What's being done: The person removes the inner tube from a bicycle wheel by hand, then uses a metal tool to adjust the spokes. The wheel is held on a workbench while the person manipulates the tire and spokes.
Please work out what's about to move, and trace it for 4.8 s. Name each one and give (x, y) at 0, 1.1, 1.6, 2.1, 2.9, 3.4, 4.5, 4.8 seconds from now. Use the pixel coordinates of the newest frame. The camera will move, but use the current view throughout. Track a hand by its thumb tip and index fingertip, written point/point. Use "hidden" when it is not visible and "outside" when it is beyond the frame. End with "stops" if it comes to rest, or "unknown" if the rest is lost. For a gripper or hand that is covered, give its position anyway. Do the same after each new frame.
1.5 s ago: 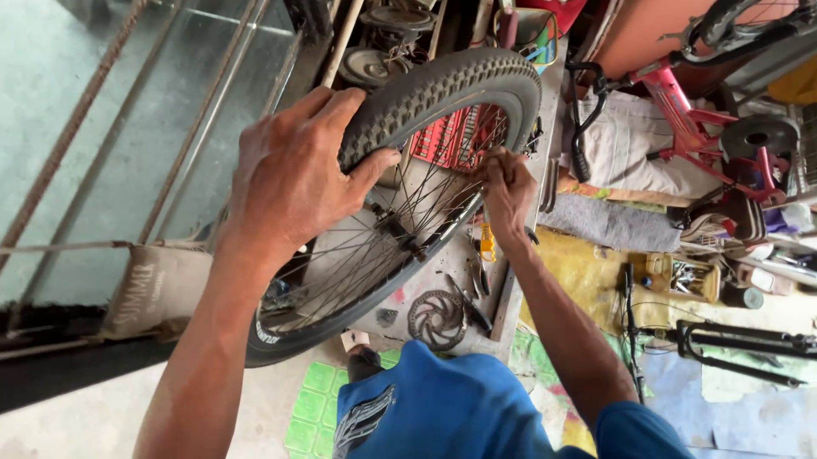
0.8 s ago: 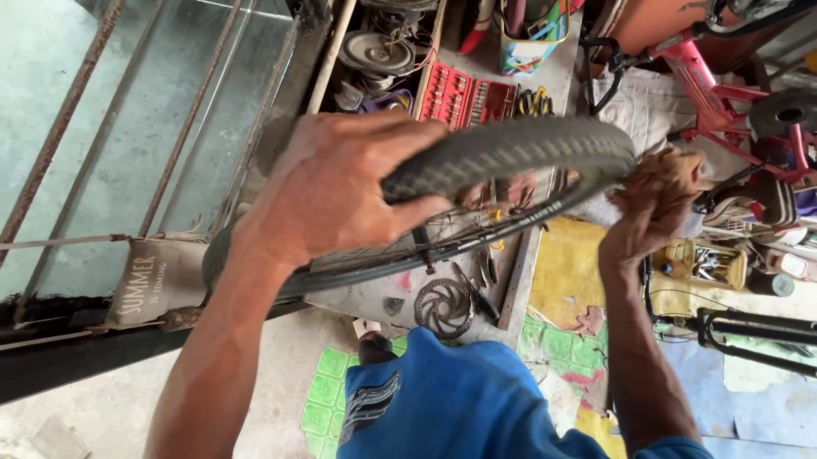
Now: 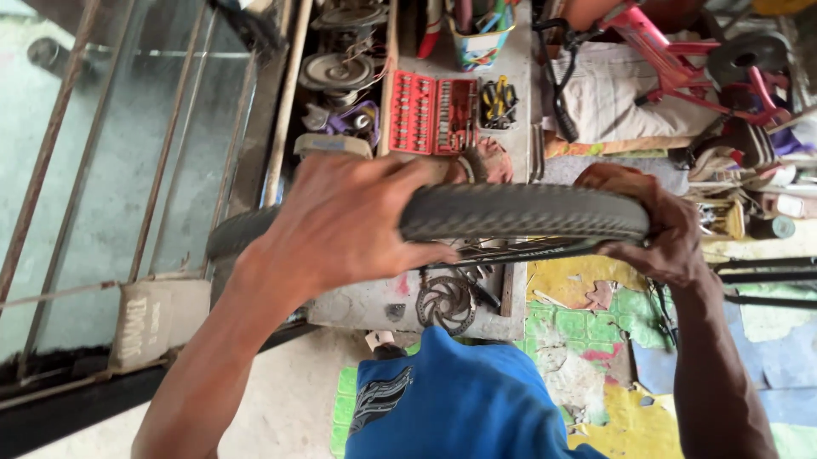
black bicycle wheel with knobby tire: (440, 227) (551, 192) (484, 208) (450, 199) (368, 175) (370, 170) (379, 168) (379, 161)
small orange-brown rag: (610, 182) (610, 264) (533, 239) (527, 160) (392, 97) (402, 128) (370, 143) (378, 156)
left hand: (453, 261)/(423, 193) (533, 59)/(526, 33) (492, 33)/(485, 40) (479, 66)/(484, 30) (340, 102)/(295, 76) (338, 93)/(304, 74) (367, 80)/(312, 41) (360, 68)/(312, 43)
right hand: (611, 253)/(613, 198) (618, 324)/(663, 265) (530, 268)/(568, 222) (449, 175)/(475, 149) (412, 103)/(398, 91) (394, 136)/(393, 133) (364, 172)/(364, 159) (376, 180)/(374, 175)

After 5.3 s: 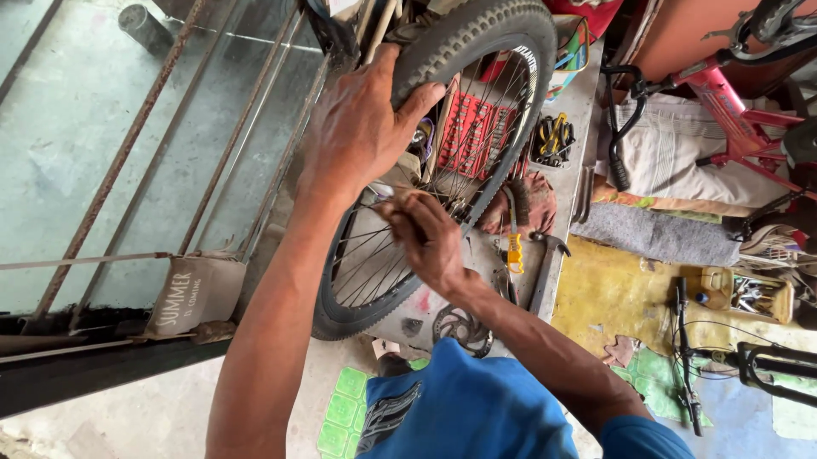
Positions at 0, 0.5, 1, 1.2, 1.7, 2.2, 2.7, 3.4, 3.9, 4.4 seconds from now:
small orange-brown rag: (398, 204) (420, 198) (417, 216) (434, 227) (396, 244) (415, 240) (429, 245) (427, 244) (428, 250) (405, 277)
left hand: (439, 92)/(388, 49) (426, 89)/(379, 47) (434, 89)/(386, 44) (440, 89)/(389, 40) (438, 84)/(392, 30) (433, 82)/(394, 37) (422, 79)/(385, 44) (440, 91)/(387, 44) (450, 85)/(398, 39) (436, 100)/(382, 53)
right hand: (391, 217)/(390, 210) (415, 215)/(407, 211) (407, 237)/(401, 230) (430, 234)/(430, 227) (392, 257)/(383, 247) (406, 251)/(403, 247) (425, 254)/(421, 256) (433, 227)/(423, 240) (440, 237)/(427, 242) (412, 277)/(411, 281)

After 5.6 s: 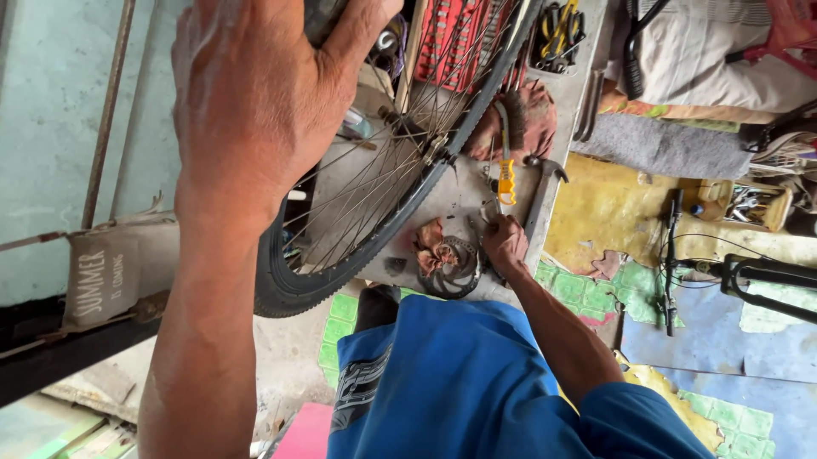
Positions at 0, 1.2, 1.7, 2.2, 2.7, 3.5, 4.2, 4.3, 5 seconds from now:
black bicycle wheel with knobby tire: hidden (382, 135) (375, 131) (378, 123) (392, 127) (400, 134) (415, 136) (411, 135) (396, 146)
small flat scraping tool: (493, 212) (445, 176) (424, 163) (429, 166) (430, 154) (425, 152) (382, 171) (394, 152) (400, 158)
right hand: (488, 219)/(489, 214) (442, 199)/(441, 176) (423, 179)/(418, 164) (428, 180)/(423, 167) (434, 170)/(429, 150) (422, 172)/(419, 151) (393, 193)/(378, 163) (404, 192)/(384, 161) (405, 187)/(390, 160)

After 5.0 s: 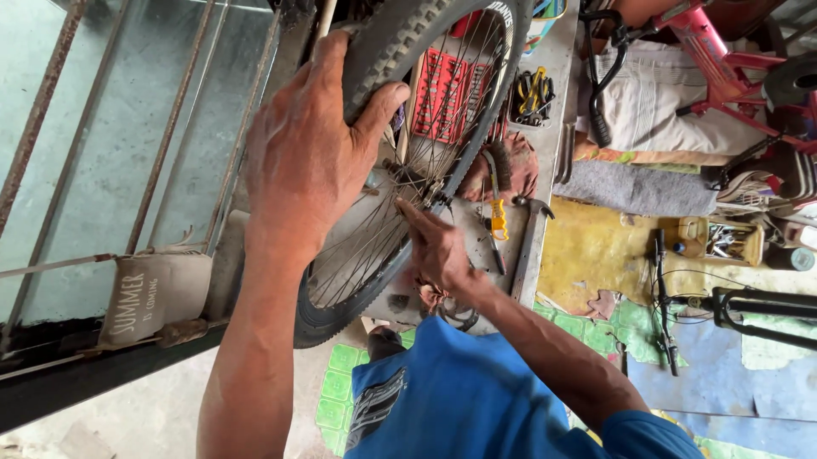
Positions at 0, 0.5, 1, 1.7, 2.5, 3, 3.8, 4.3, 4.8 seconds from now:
black bicycle wheel with knobby tire: (408, 168) (406, 169) (404, 171) (389, 164) (330, 139) (297, 131) (321, 97) stops
small flat scraping tool: (401, 201) (415, 203) (415, 204) (405, 232) (451, 249) (476, 252) hidden hidden hidden
left hand: (405, 87)/(348, 34) (398, 83)/(343, 30) (400, 88)/(345, 35) (347, 66)/(302, 14) (247, 44)/outside (349, 122)/(273, 53) (533, 403)/(556, 380) unknown
right hand: (405, 228)/(392, 203) (419, 224)/(416, 200) (413, 228)/(414, 201) (414, 254)/(403, 228) (443, 261)/(443, 233) (473, 250)/(467, 251) (577, 421)/(546, 372) outside outside

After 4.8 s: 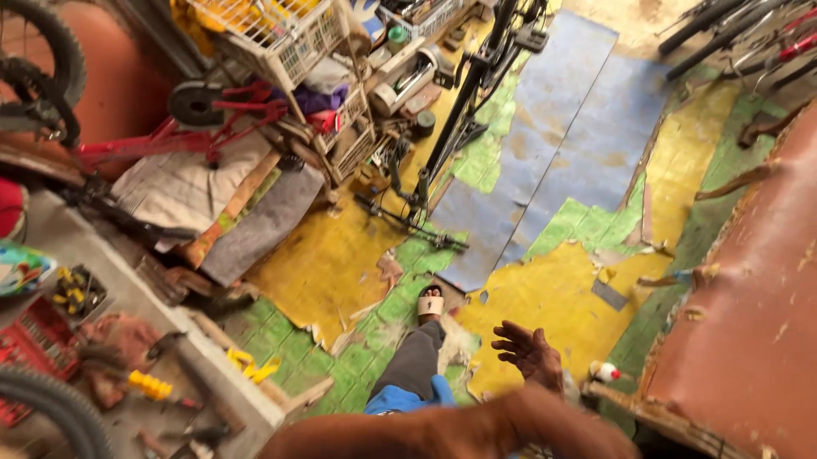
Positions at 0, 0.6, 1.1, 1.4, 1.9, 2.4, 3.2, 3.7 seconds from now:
left hand: outside (464, 228)/(456, 228) (471, 180)/(462, 183) (478, 153)/(465, 155) (417, 119)/(393, 118) (383, 109)/(351, 100) (366, 104)/(325, 88) (358, 105)/(325, 87)
right hand: (543, 329)/(507, 324) (559, 242)/(530, 245) (563, 168)/(535, 181) (554, 128)/(530, 148) (521, 90)/(504, 114) (489, 69)/(479, 91) (441, 101)/(446, 106) (435, 110)/(434, 106)

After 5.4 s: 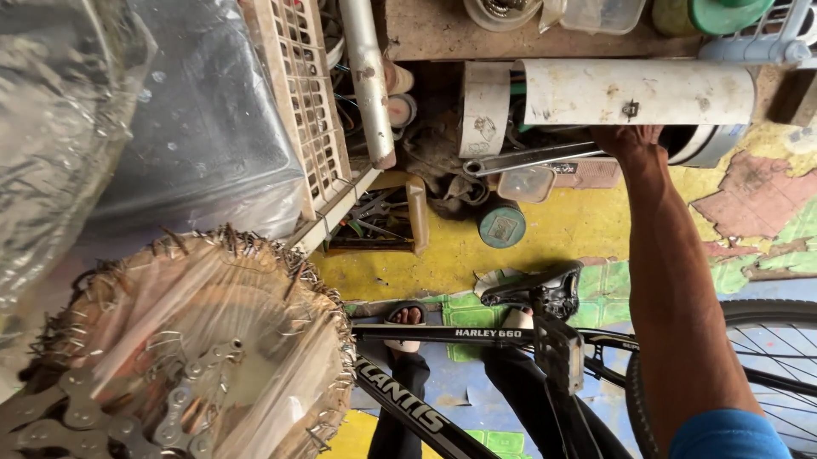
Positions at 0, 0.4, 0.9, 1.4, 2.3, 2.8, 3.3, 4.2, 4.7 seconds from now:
wooden-handled pointed metal tool: hidden hidden hidden (572, 157) (516, 339) outside outside outside outside
right hand: (579, 85)/(616, 63) (576, 101)/(611, 76) (578, 103)/(612, 83) (570, 141)/(585, 142) (486, 293)/(484, 284) outside outside outside outside

